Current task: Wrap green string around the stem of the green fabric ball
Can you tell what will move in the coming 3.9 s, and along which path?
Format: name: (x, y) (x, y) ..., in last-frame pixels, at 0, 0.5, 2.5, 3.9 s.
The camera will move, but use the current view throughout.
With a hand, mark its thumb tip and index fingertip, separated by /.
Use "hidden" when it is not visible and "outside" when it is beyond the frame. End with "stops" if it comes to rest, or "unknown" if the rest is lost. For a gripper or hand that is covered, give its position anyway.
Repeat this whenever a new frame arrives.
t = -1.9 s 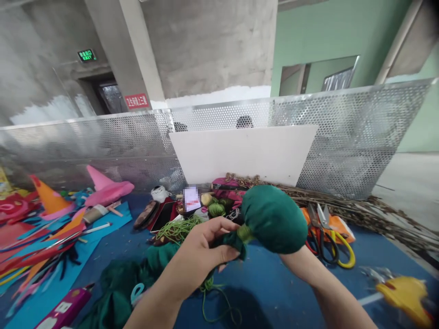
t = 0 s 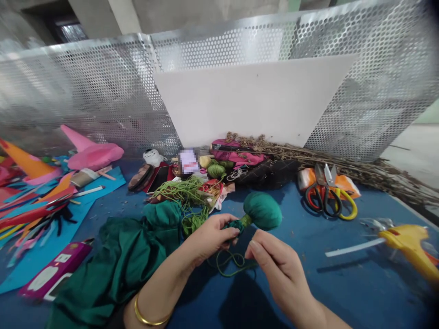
green fabric ball on a stick: (261, 211) (252, 206) (271, 215) (277, 217)
green string: (232, 260) (235, 260) (249, 265) (248, 266)
left hand: (246, 233)/(242, 229) (236, 228)/(236, 226) (230, 232)/(238, 222) (242, 235)/(248, 224)
right hand: (253, 244)/(252, 266) (261, 246)/(259, 262) (261, 225)/(261, 231) (263, 248)/(266, 273)

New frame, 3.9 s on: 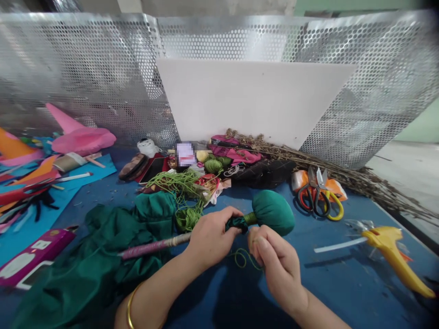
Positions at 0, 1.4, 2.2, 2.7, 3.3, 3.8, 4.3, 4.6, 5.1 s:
green fabric ball on a stick: (272, 213) (263, 231) (275, 243) (274, 227) (270, 215) (270, 214) (274, 216) (270, 215) (262, 216)
green string: (243, 257) (260, 256) (263, 231) (278, 205) (239, 249) (225, 252) (233, 254) (233, 252) (254, 261)
left hand: (236, 229)/(242, 219) (236, 236)/(240, 231) (255, 243)/(255, 238) (235, 229)/(244, 223) (228, 227)/(238, 215) (232, 226)/(240, 218) (237, 228)/(242, 219) (236, 226)/(241, 217) (231, 229)/(238, 222)
right hand: (258, 240)/(260, 264) (263, 214)/(263, 233) (268, 210)/(258, 218) (293, 195)/(290, 207) (238, 232)/(235, 221) (240, 281)/(226, 284) (247, 262)/(240, 280) (243, 262)/(236, 280) (259, 238)/(256, 255)

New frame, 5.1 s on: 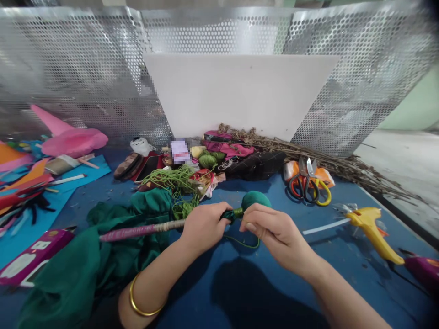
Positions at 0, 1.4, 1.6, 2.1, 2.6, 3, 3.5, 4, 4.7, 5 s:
green fabric ball on a stick: (254, 205) (262, 208) (264, 221) (262, 207) (255, 195) (252, 192) (262, 204) (267, 205) (266, 198) (272, 203)
green string: (244, 243) (252, 240) (250, 239) (237, 210) (240, 230) (222, 228) (228, 233) (236, 247) (240, 237) (243, 237)
left hand: (225, 219)/(232, 212) (235, 221)/(239, 221) (230, 219)/(237, 218) (224, 218)/(229, 211) (220, 214)/(223, 203) (221, 214)/(224, 204) (227, 221)/(233, 212) (232, 221)/(236, 206) (226, 215)/(233, 209) (232, 217)/(239, 213)
right hand: (248, 223)/(246, 238) (251, 212)/(246, 224) (270, 197)/(272, 216) (270, 192)/(275, 203) (243, 215)/(240, 216) (237, 240)/(232, 249) (235, 264)/(224, 270) (249, 234)/(247, 263) (244, 214)/(249, 224) (246, 211)/(252, 220)

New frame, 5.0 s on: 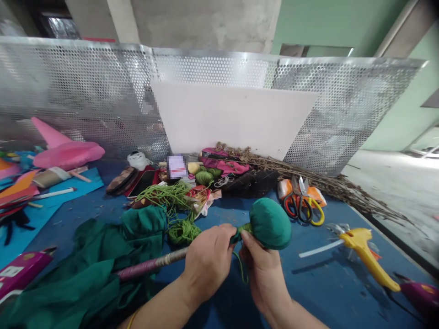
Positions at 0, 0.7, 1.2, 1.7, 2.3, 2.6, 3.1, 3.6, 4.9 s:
green fabric ball on a stick: (269, 224) (261, 219) (251, 215) (248, 212) (253, 218) (250, 219) (243, 212) (249, 215) (254, 215)
green string: (240, 260) (240, 262) (242, 262) (240, 257) (232, 239) (232, 236) (228, 232) (232, 232) (232, 238)
left hand: (229, 239)/(236, 234) (223, 236)/(233, 219) (224, 240)/(229, 234) (218, 241)/(230, 244) (226, 240)/(229, 251) (232, 243)/(232, 251) (229, 241)/(231, 239) (228, 245)/(232, 244) (226, 239)/(233, 229)
right hand: (243, 231)/(250, 242) (236, 233)/(236, 233) (239, 229)/(241, 249) (232, 237)/(229, 249) (225, 243)/(232, 259) (222, 246)/(230, 265) (231, 236)/(223, 245) (227, 238)/(220, 250) (235, 240)/(244, 262)

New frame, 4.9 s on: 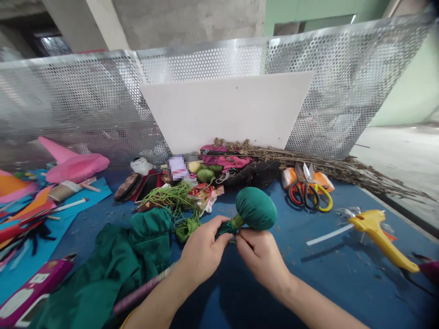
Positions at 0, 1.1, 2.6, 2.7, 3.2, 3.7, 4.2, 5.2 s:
green fabric ball on a stick: (255, 208) (237, 194) (257, 217) (257, 221) (263, 224) (264, 235) (269, 232) (197, 173)
green string: (235, 233) (246, 249) (240, 257) (239, 260) (246, 255) (257, 266) (269, 232) (187, 232)
left hand: (229, 235)/(235, 224) (214, 223)/(215, 210) (225, 237)/(228, 233) (226, 239)/(230, 236) (236, 237)/(238, 242) (244, 244)/(247, 239) (232, 233)/(239, 231) (151, 201)/(152, 190)
right hand: (238, 235)/(248, 255) (252, 214)/(251, 205) (249, 237)/(248, 252) (248, 232)/(243, 246) (250, 225)/(241, 226) (251, 220)/(247, 228) (279, 204)/(282, 217) (258, 188)/(263, 190)

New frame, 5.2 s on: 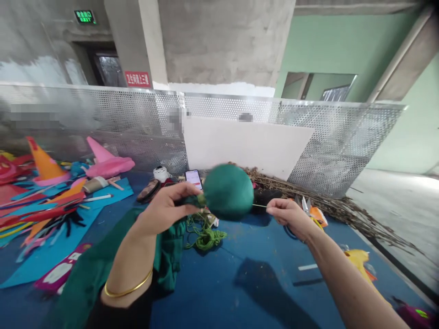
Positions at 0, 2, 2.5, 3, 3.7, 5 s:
green fabric ball on a stick: (228, 192) (161, 145) (204, 161) (200, 160) (201, 161) (265, 199)
green string: (206, 236) hidden (314, 208) (327, 208) (299, 219) (287, 225)
left hand: (197, 206)/(198, 199) (159, 174)/(150, 166) (189, 185)/(186, 178) (188, 183)/(184, 177) (190, 185)/(187, 178) (246, 218)/(242, 210)

